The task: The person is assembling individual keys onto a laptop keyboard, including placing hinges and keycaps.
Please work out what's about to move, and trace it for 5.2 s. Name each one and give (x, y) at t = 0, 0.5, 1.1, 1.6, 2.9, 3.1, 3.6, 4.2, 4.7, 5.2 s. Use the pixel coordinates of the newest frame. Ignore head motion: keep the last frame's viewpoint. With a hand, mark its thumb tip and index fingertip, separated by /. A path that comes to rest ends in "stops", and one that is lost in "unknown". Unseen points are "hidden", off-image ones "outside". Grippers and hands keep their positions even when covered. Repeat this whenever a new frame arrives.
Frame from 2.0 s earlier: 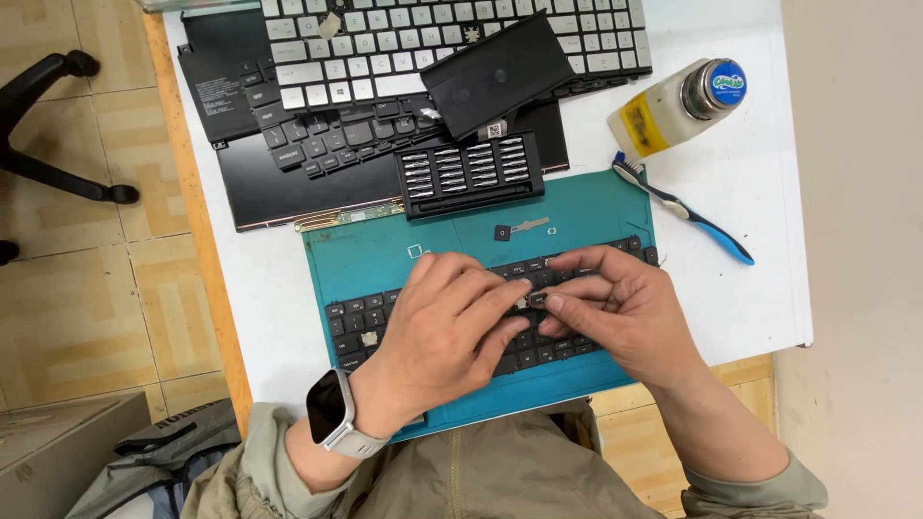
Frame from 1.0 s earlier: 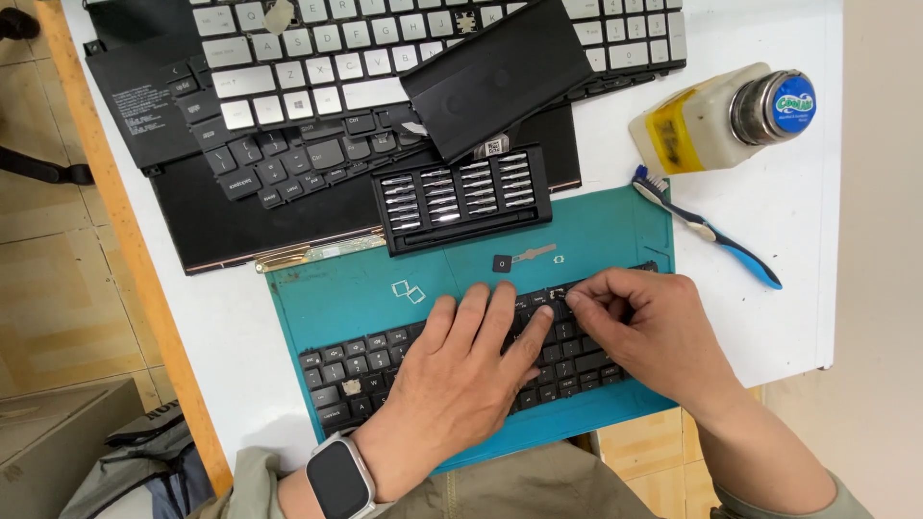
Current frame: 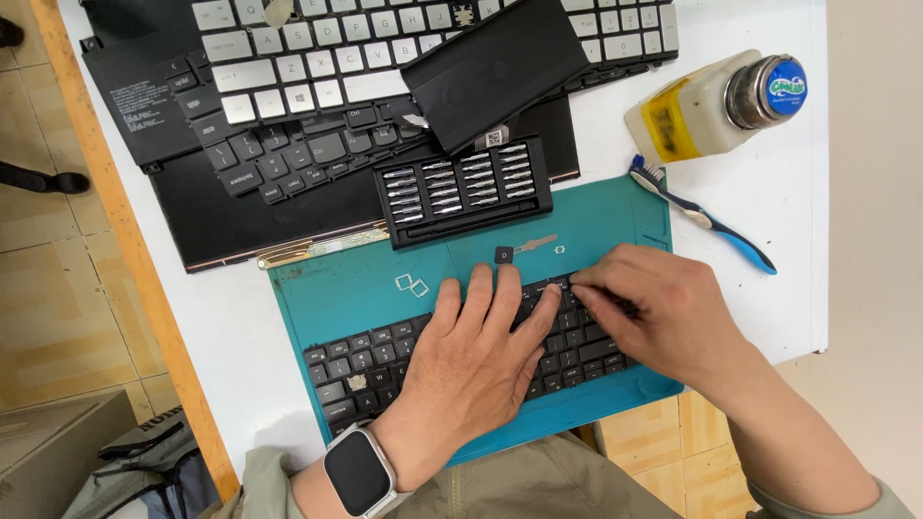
left hand: (539, 347)/(551, 285) (537, 347)/(553, 282) (400, 430)/(424, 377) (269, 493)/(273, 451) (271, 466)/(269, 440) (273, 466)/(270, 440) (270, 465)/(268, 444) (361, 422)/(339, 400) (351, 425)/(335, 401) (350, 426)/(335, 403)
right hand: (582, 288)/(576, 285) (581, 308)/(563, 279) (589, 312)/(563, 290) (604, 309)/(574, 289) (571, 311)/(560, 286) (599, 298)/(563, 285) (565, 287)/(563, 283) (574, 282)/(566, 266) (563, 283)/(568, 287) (583, 244)/(580, 239)

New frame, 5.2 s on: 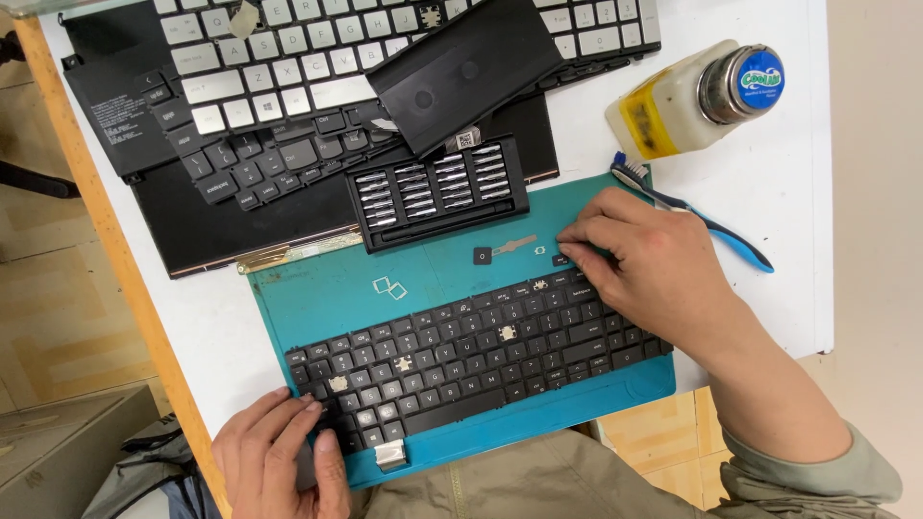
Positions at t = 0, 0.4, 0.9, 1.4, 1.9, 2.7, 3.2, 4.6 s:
tiny white inner hinge piece: (539, 249) hidden hidden hidden (567, 280) (554, 286) hidden hidden
left hand: (330, 428)/(317, 405) (330, 427)/(317, 405) (328, 430)/(319, 405) (326, 430)/(317, 406) (327, 435)/(318, 410) (327, 435)/(321, 411) (329, 441)/(323, 412) (321, 450)/(324, 421)
right hand: (567, 244)/(564, 239) (542, 254)/(545, 250) (586, 279)/(597, 284) (565, 285)/(557, 288) (575, 276)/(585, 237) (565, 286)/(565, 254) (564, 286)/(556, 251) (589, 268)/(571, 267)

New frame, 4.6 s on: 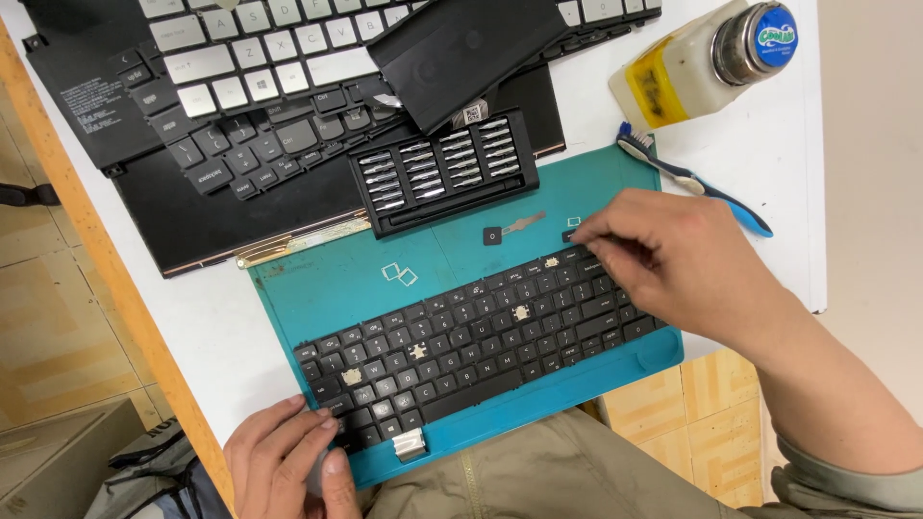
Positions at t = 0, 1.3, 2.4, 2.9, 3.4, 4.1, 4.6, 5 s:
left hand: (337, 448)/(336, 418) (335, 427)/(332, 409) (326, 430)/(328, 414) stops
right hand: (597, 244)/(580, 244) (550, 260)/(544, 253) (614, 215)/(619, 218) (588, 229)/(583, 233) (578, 251)/(578, 246) (586, 238)/(566, 218) (582, 244)/(565, 222) (581, 243)/(568, 227)

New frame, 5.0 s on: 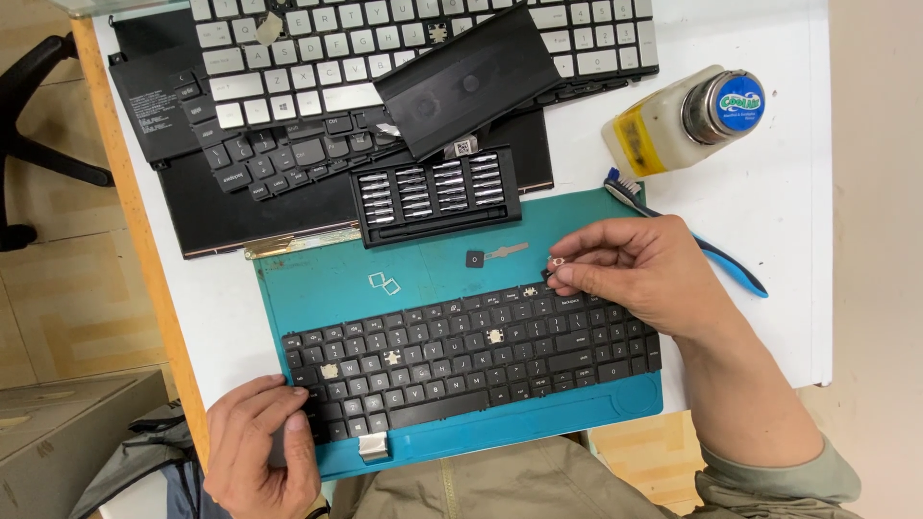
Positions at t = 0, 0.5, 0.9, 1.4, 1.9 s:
right hand: (560, 273)/(551, 257) (567, 268)/(561, 273) (561, 279)/(549, 274) (565, 280)/(558, 248) (568, 276)/(561, 252)

